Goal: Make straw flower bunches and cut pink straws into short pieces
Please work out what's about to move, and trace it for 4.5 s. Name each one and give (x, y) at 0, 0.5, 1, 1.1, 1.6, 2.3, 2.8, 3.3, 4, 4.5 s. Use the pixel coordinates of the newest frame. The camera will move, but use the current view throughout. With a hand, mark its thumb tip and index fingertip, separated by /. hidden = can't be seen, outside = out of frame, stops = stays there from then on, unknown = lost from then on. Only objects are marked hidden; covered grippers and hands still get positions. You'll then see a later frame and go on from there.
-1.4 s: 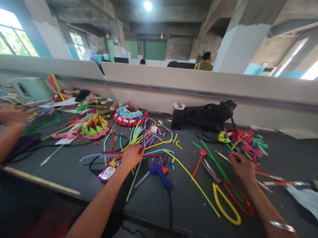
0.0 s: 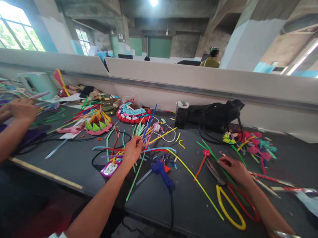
pink pipe-cleaner straws: hidden hidden (159, 136) (155, 129) (148, 125) (137, 120) (137, 114) (142, 114) (150, 113) (146, 111)
green pipe-cleaner straw: (223, 170) (223, 170) (223, 170) (223, 170) (223, 170) (223, 170) (223, 170) (223, 170) (219, 165) (227, 161)
green pipe-cleaner straw: (210, 153) (210, 153) (210, 153) (210, 153) (210, 153) (210, 153) (210, 153) (210, 153) (210, 153) (229, 146)
yellow pipe-cleaner straw: (160, 137) (159, 144) (158, 139) (159, 129) (149, 126) (138, 124) (140, 128) (154, 137) stops
left hand: (142, 141)/(142, 141) (147, 148)/(146, 149) (145, 146)/(146, 147) (144, 144)/(146, 145) (143, 142)/(144, 144) (138, 137)/(139, 138) (138, 138)/(139, 139) unknown
right hand: (218, 162)/(219, 163) (219, 161)/(219, 162) (219, 162)/(219, 162) (219, 162)/(219, 162) (219, 162)/(219, 163) (219, 162)/(219, 162) (219, 162)/(219, 163) (219, 161)/(219, 162) (218, 162)/(220, 164) (227, 155)/(226, 157)

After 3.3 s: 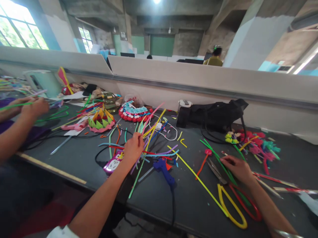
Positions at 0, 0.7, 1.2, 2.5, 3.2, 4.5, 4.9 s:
pink pipe-cleaner straws: (145, 112) (152, 111) (148, 109) (201, 147) (192, 156) (190, 157) (190, 161)
green pipe-cleaner straw: (225, 170) (222, 163) (229, 160) (239, 164) stops
green pipe-cleaner straw: (213, 151) (213, 151) (231, 145) (230, 156) stops
right hand: (221, 160)/(221, 161) (220, 162)/(222, 163) (229, 155)/(228, 157) (203, 156)/(200, 149) (181, 158)/(177, 169) (191, 153)/(183, 164) (185, 155)/(180, 164)

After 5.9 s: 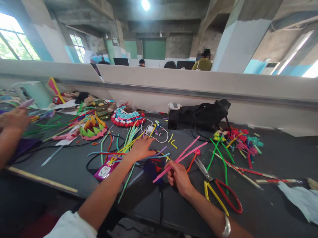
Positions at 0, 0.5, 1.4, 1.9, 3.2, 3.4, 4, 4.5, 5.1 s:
pink pipe-cleaner straws: (179, 160) (177, 161) (177, 159) (177, 160) (175, 148) (176, 147) (168, 138) (178, 139) (174, 140)
bunch of multicolored pipe-cleaner straws: (130, 145) (129, 146) (125, 138) (125, 139) stops
purple power socket: (105, 171) (105, 171) (112, 168) (108, 169) stops
left hand: (155, 152)/(155, 141) (134, 148)/(141, 143) (129, 138)/(131, 129) (134, 135)/(132, 128) (171, 158)/(177, 160) (170, 159)/(176, 161) (167, 159)/(171, 159) (168, 162)/(170, 164) (166, 163)/(168, 161)
right hand: (170, 161)/(167, 168) (169, 162)/(166, 168) (168, 162)/(166, 169) (168, 162)/(165, 169) (163, 172)/(162, 174) (163, 171)/(162, 174) (164, 171)/(162, 174) (168, 165)/(168, 171) (168, 165)/(167, 171)

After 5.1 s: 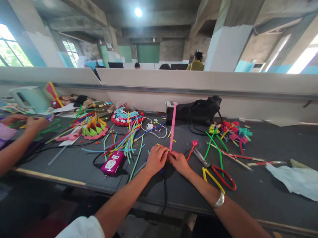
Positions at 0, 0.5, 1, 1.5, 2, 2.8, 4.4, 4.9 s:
scissors with yellow and red handles: (207, 166) (207, 166) (207, 166) (207, 166) (207, 166) (207, 165) (197, 197) (198, 198)
pink pipe-cleaner straws: (172, 132) (160, 135) (140, 151) (143, 156) (141, 160) (144, 185) (150, 195) (152, 193)
left hand: (167, 153)/(169, 151) (170, 160)/(175, 154) (165, 155)/(167, 156) (162, 146)/(163, 151) (165, 148)/(164, 155) (166, 163)/(168, 169) (179, 174)/(179, 182) (179, 176)/(180, 185)

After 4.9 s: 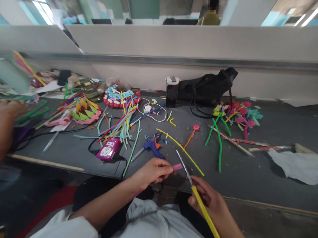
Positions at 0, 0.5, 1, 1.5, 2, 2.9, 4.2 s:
scissors with yellow and red handles: (192, 184) (189, 193) (185, 189) (185, 188) (196, 181) (190, 179) (185, 189)
pink pipe-cleaner straws: (147, 185) (146, 187) (147, 191) (145, 194) hidden hidden (144, 196)
left hand: (176, 169)/(176, 176) (173, 165)/(173, 171) (178, 172)/(177, 178) (179, 172)/(178, 179) (182, 180)/(178, 191) (184, 193)/(181, 205) (178, 170)/(175, 174)
right hand: (187, 198)/(187, 180) (187, 210)/(182, 188) (182, 201)/(179, 185) (183, 193)/(180, 191) (187, 189)/(188, 178) (179, 189)/(184, 176) (181, 198)/(178, 189)

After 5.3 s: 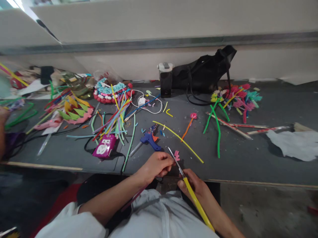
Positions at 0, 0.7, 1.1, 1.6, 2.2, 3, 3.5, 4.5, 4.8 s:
scissors with yellow and red handles: (184, 177) (190, 173) (186, 179) (189, 178) (182, 180) (183, 179) (183, 179) (191, 173) (193, 172)
pink pipe-cleaner straws: (142, 190) (142, 198) (143, 203) (141, 188) (140, 193) (142, 190) (142, 190) (170, 185) (178, 184)
left hand: (177, 161)/(173, 165) (183, 183)/(179, 188) (181, 185)/(179, 193) (171, 161)/(169, 168) (175, 163)/(173, 170) (176, 162)/(174, 168) (176, 162)/(174, 169) (185, 184)/(185, 176) (184, 183)/(177, 190)
right hand: (178, 181)/(180, 182) (180, 184)/(187, 166) (183, 182)/(183, 171) (186, 186)/(181, 174) (179, 189)/(176, 177) (178, 184)/(178, 183) (177, 185)/(178, 182) (181, 181)/(183, 170) (183, 179)/(185, 167)

